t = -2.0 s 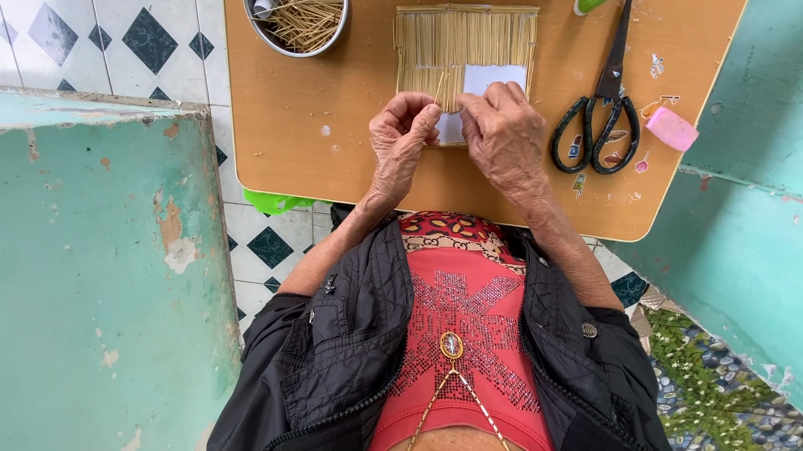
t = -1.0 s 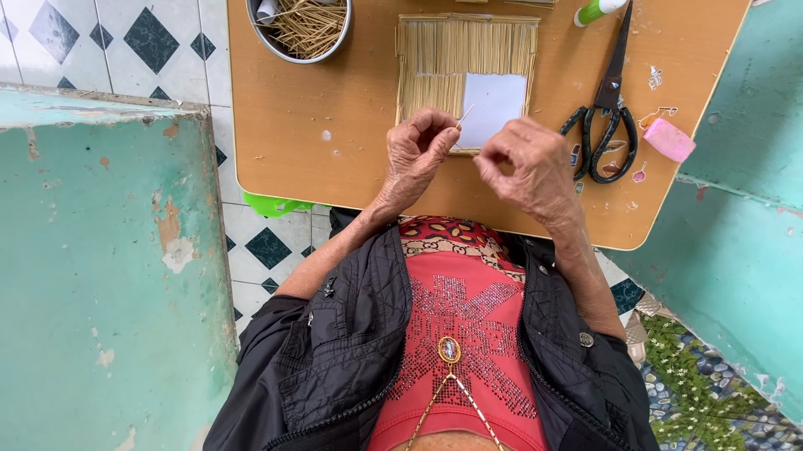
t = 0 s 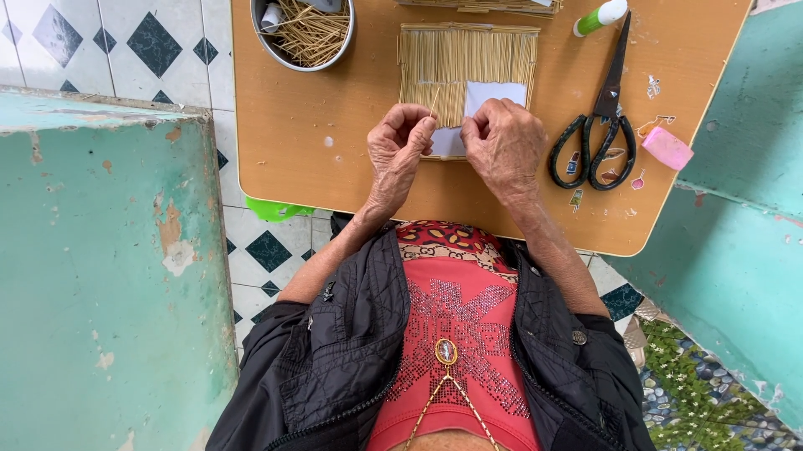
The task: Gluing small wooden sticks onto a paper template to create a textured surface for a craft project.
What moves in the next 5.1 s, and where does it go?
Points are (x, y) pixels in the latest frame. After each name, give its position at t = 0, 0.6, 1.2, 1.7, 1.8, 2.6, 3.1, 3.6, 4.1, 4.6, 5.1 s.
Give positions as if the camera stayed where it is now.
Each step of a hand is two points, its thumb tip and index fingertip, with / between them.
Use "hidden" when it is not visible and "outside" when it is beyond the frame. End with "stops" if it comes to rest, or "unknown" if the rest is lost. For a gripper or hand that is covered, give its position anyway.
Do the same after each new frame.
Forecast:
thin wooden stick: (435, 101) (435, 102) (438, 101) (438, 101) (438, 102) (441, 103) (465, 134) (467, 134) (461, 140) (468, 103) (470, 103)
left hand: (432, 116)/(433, 114) (431, 115)/(431, 113) (435, 116)/(435, 114) (434, 117)/(434, 114) (434, 117)/(434, 114) (436, 118)/(438, 116) (466, 141)/(467, 137) (468, 132)/(470, 127) (457, 118)/(458, 119) (452, 118)/(459, 116) (449, 121)/(455, 119)
right hand: (468, 119)/(480, 134) (460, 117)/(479, 135) (481, 116)/(474, 114) (477, 116)/(469, 108) (478, 114)/(468, 108) (478, 124)/(467, 118) (471, 121)/(470, 125) (469, 131)/(473, 135) (463, 144)/(472, 156) (475, 119)/(487, 137) (469, 116)/(482, 133)

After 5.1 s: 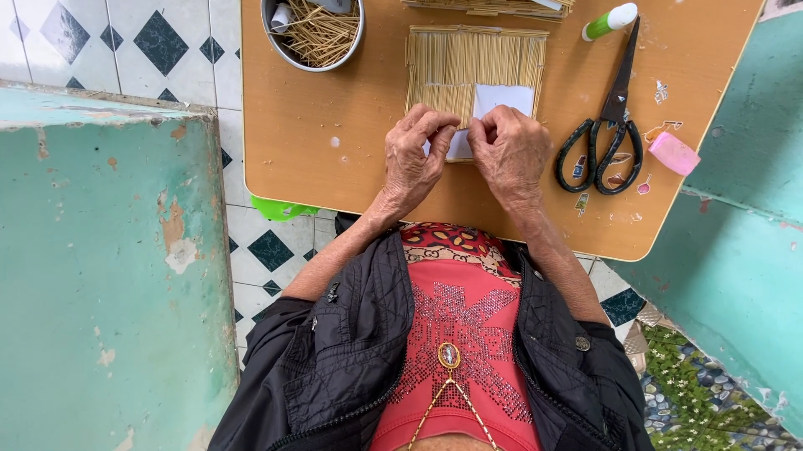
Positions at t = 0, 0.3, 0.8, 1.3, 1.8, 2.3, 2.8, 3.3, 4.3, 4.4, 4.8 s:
left hand: (454, 123)/(460, 122) (453, 125)/(459, 125) (453, 125)/(458, 125) (453, 125)/(458, 125) (454, 126)/(460, 126) (450, 125)/(456, 125) (470, 136)/(479, 109) (474, 142)/(479, 108) (434, 148)/(431, 119) (426, 147)/(418, 112) (423, 152)/(412, 113)
right hand: (473, 118)/(486, 135) (470, 117)/(485, 137) (483, 112)/(484, 123) (485, 115)/(474, 110) (485, 114)/(473, 101) (484, 132)/(471, 117) (525, 126)/(523, 113) (544, 134)/(541, 120) (527, 149)/(538, 153) stops

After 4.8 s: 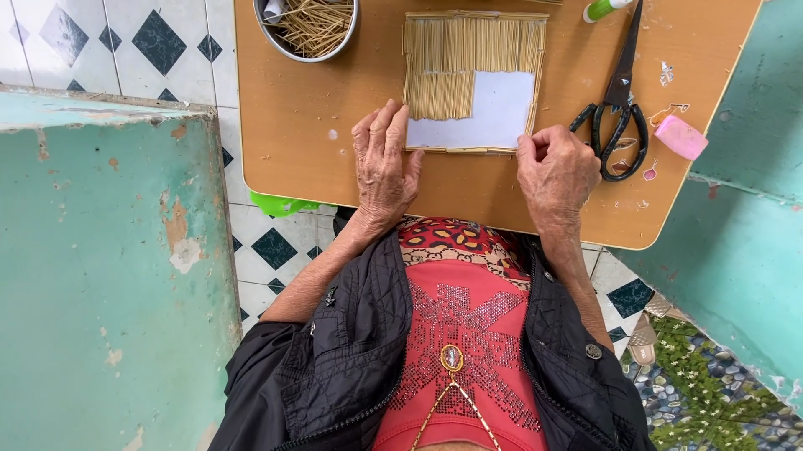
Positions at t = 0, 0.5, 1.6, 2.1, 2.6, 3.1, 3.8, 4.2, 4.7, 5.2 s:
left hand: (420, 148)/(407, 108) (418, 150)/(406, 108) (417, 150)/(409, 114) (449, 143)/(454, 117) (504, 139)/(530, 117) (513, 133)/(527, 125) (521, 128)/(519, 128) (520, 127)/(524, 127) stops
right hand: (526, 137)/(535, 147) (524, 137)/(537, 146) (531, 116)/(541, 131) (539, 118)/(543, 130) (539, 130)/(538, 128) (535, 135)/(532, 133) (525, 145)/(526, 144) (532, 135)/(531, 132) stops

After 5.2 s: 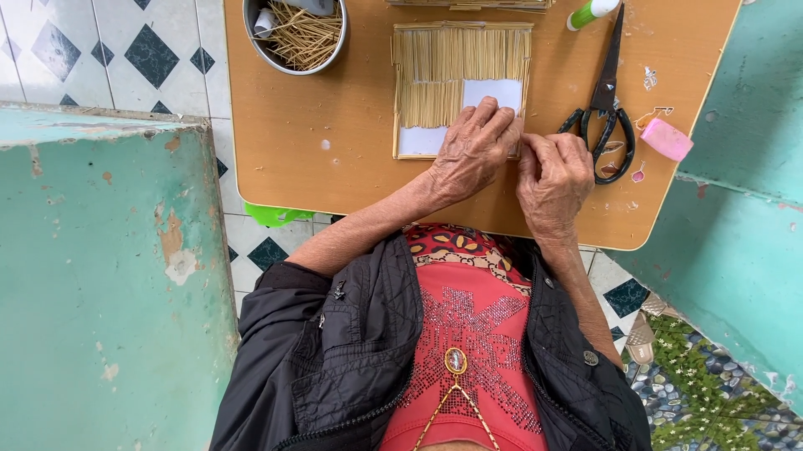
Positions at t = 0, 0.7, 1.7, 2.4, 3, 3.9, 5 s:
left hand: (506, 130)/(516, 127) (450, 131)/(467, 117) (409, 139)/(419, 128) (436, 141)/(449, 123) (455, 121)/(464, 101) (301, 17)/outside outside/(233, 12)
right hand: (524, 139)/(523, 135) (508, 135)/(512, 110) (463, 143)/(477, 121) (516, 126)/(517, 103) (548, 124)/(541, 104) (534, 128)/(529, 117) (521, 128)/(520, 122)

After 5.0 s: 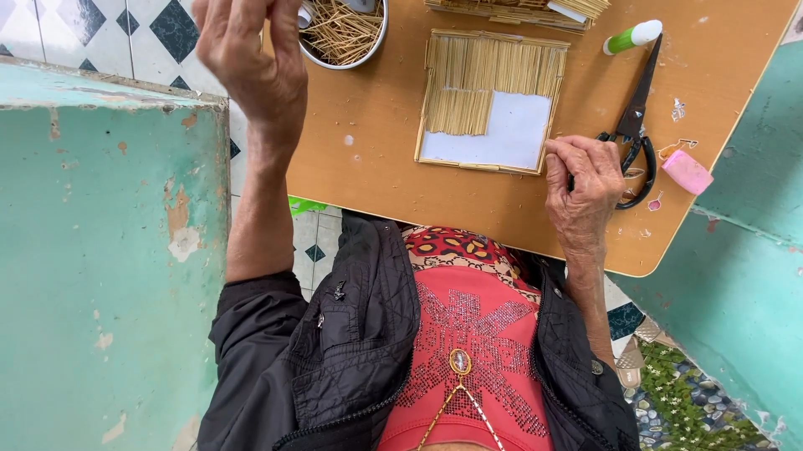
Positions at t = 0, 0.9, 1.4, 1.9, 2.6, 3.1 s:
thin wooden stick: hidden (443, 127) (450, 134) (466, 142) (576, 125) (575, 122)
left hand: outside/(289, 5) (416, 96)/(424, 97) (440, 113)/(443, 111) (421, 92)/(423, 87) outside (430, 102)/(438, 100)
right hand: (550, 148)/(549, 141) (462, 134)/(464, 143) (458, 141)/(463, 147) (471, 144)/(475, 151) (598, 129)/(597, 139) (593, 119)/(598, 131)

